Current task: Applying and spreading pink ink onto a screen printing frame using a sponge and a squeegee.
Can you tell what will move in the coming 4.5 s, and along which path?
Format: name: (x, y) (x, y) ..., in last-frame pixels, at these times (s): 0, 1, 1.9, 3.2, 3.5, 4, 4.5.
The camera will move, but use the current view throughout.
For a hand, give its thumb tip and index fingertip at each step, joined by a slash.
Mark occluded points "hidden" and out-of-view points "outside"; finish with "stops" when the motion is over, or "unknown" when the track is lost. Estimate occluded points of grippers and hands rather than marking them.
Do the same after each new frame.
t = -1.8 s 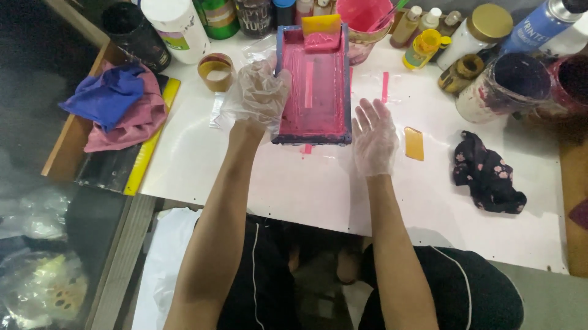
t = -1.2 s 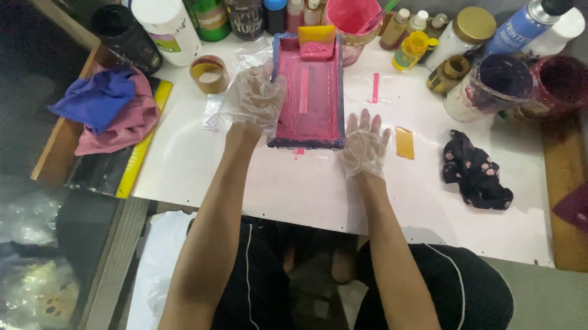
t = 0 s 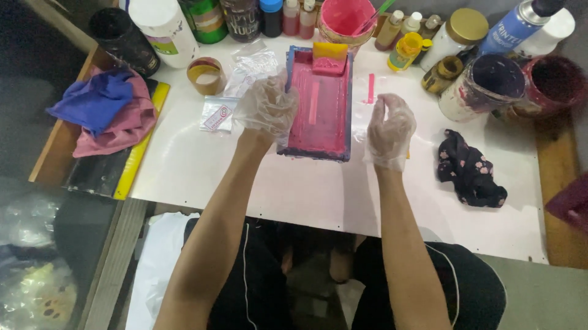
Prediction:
blue screen printing frame with pink ink: (317, 105) (344, 131) (338, 145) stops
small yellow squeegee: (330, 57) (365, 86) (353, 112) (354, 112) (354, 118) (355, 118) (353, 113)
left hand: (302, 93)/(292, 78) (326, 117)/(315, 99) (322, 138)/(313, 120) (326, 128)/(318, 117) (327, 134)/(318, 120) (329, 135)/(318, 117) (326, 125)/(320, 116)
right hand: (381, 100)/(377, 97) (372, 88)/(369, 83) (358, 116)/(356, 113) (354, 114)/(352, 110) (359, 121)/(355, 117) (361, 121)/(358, 117) (357, 116)/(353, 112)

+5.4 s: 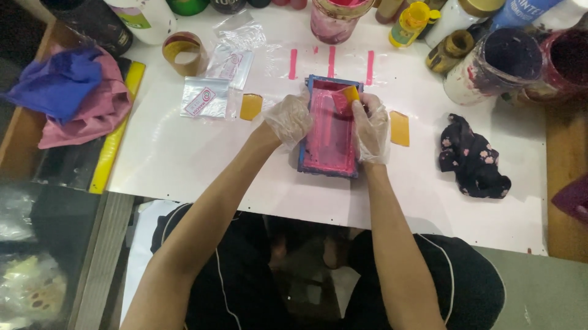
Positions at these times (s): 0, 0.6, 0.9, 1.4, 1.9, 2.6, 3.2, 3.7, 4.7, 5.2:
left hand: (315, 118)/(312, 112) (321, 122)/(314, 110) (324, 127)/(316, 111) (328, 131)/(315, 110) (321, 124)/(301, 111) (305, 126)/(314, 85) (306, 140)/(316, 99) (311, 140)/(311, 106) (320, 121)/(316, 100) (311, 128)/(320, 90)

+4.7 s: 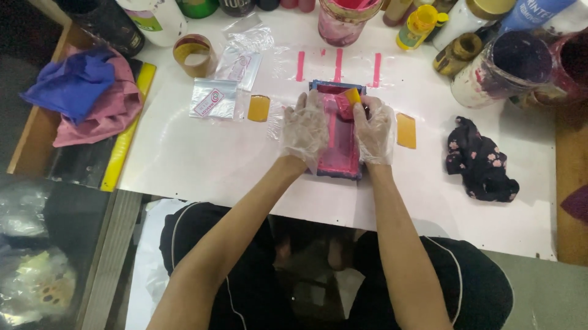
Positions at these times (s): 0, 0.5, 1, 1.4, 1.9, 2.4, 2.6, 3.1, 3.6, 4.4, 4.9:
small yellow squeegee: (348, 102) (349, 100) (344, 91) (343, 92) (340, 91) (336, 98) (333, 106) (333, 128) (350, 107) (348, 114) (339, 101)
left hand: (326, 122)/(322, 101) (317, 128)/(326, 90) (315, 129)/(322, 92) (318, 129)/(320, 92) (313, 128)/(319, 93) (314, 128)/(320, 93) (314, 127)/(318, 92) (312, 125)/(318, 93) (315, 123)/(317, 93) (317, 128)/(320, 92) (318, 128)/(321, 94)
right hand: (358, 104)/(355, 101) (356, 101)/(355, 99) (349, 95)/(350, 89) (346, 95)/(347, 89) (341, 97)/(341, 92) (335, 96)/(335, 90) (337, 101)/(337, 94) (334, 122)/(337, 116) (353, 112)/(355, 106) (351, 117)/(351, 111) (340, 104)/(342, 97)

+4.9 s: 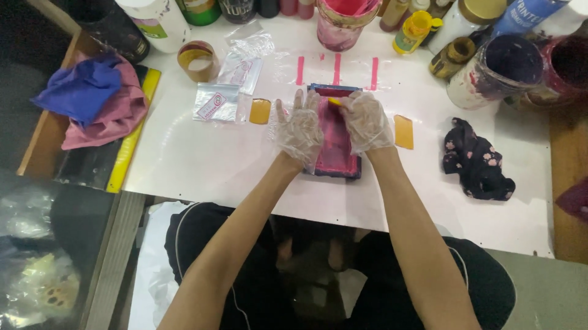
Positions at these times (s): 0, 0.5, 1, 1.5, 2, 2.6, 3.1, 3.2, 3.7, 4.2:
small yellow squeegee: (337, 104) (333, 138) (338, 97) (332, 142) (338, 106) (330, 139) (338, 112) (335, 102) (330, 133) (335, 149)
right hand: (338, 106)/(339, 99) (335, 136)/(337, 128) (336, 106)/(335, 98) (334, 147)/(333, 137) (334, 122)/(336, 108) (330, 148)/(333, 136) (337, 122)/(339, 111) (333, 119)/(335, 108) (331, 148)/(332, 140) (343, 160)/(343, 154)

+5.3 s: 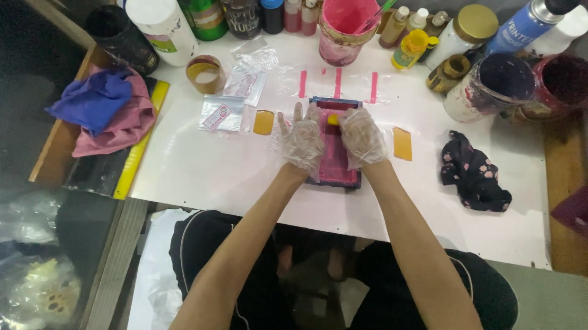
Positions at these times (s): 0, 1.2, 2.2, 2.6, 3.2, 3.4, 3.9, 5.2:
small yellow squeegee: (335, 120) (331, 171) (334, 121) (333, 131) (335, 165) (345, 130) (339, 104) (347, 103)
right hand: (331, 142)/(338, 144) (347, 173)/(349, 171) (340, 123)/(339, 120) (337, 133)/(336, 129) (357, 153)/(354, 146) (359, 133)/(357, 125) (345, 99)/(342, 90) (376, 119)/(381, 95)

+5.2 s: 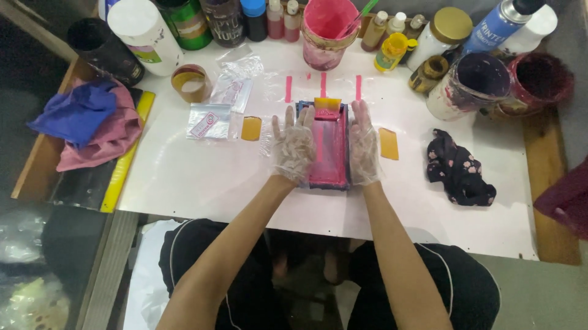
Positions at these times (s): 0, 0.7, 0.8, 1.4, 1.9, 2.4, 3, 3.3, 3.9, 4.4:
blue screen printing frame with pink ink: (322, 146) (324, 144) (323, 145) (324, 145) (322, 143) (304, 110) (303, 101) (297, 89) (316, 104) (331, 115)
left hand: (305, 142)/(312, 109) (308, 119)/(301, 135) (298, 121)/(296, 138) (306, 147)/(305, 144) (303, 139)/(298, 137) (282, 108)/(273, 109) (275, 96)/(270, 95) (265, 86)/(260, 87) (290, 95)/(283, 98) (309, 106)/(300, 104)
right hand: (358, 121)/(363, 98) (361, 120)/(359, 101) (361, 120)/(359, 100) (361, 120)/(365, 100) (352, 126)/(361, 102) (362, 120)/(370, 97) (375, 116)/(361, 103) (383, 110)/(373, 102) (352, 95)/(348, 109) (351, 111)/(356, 111)

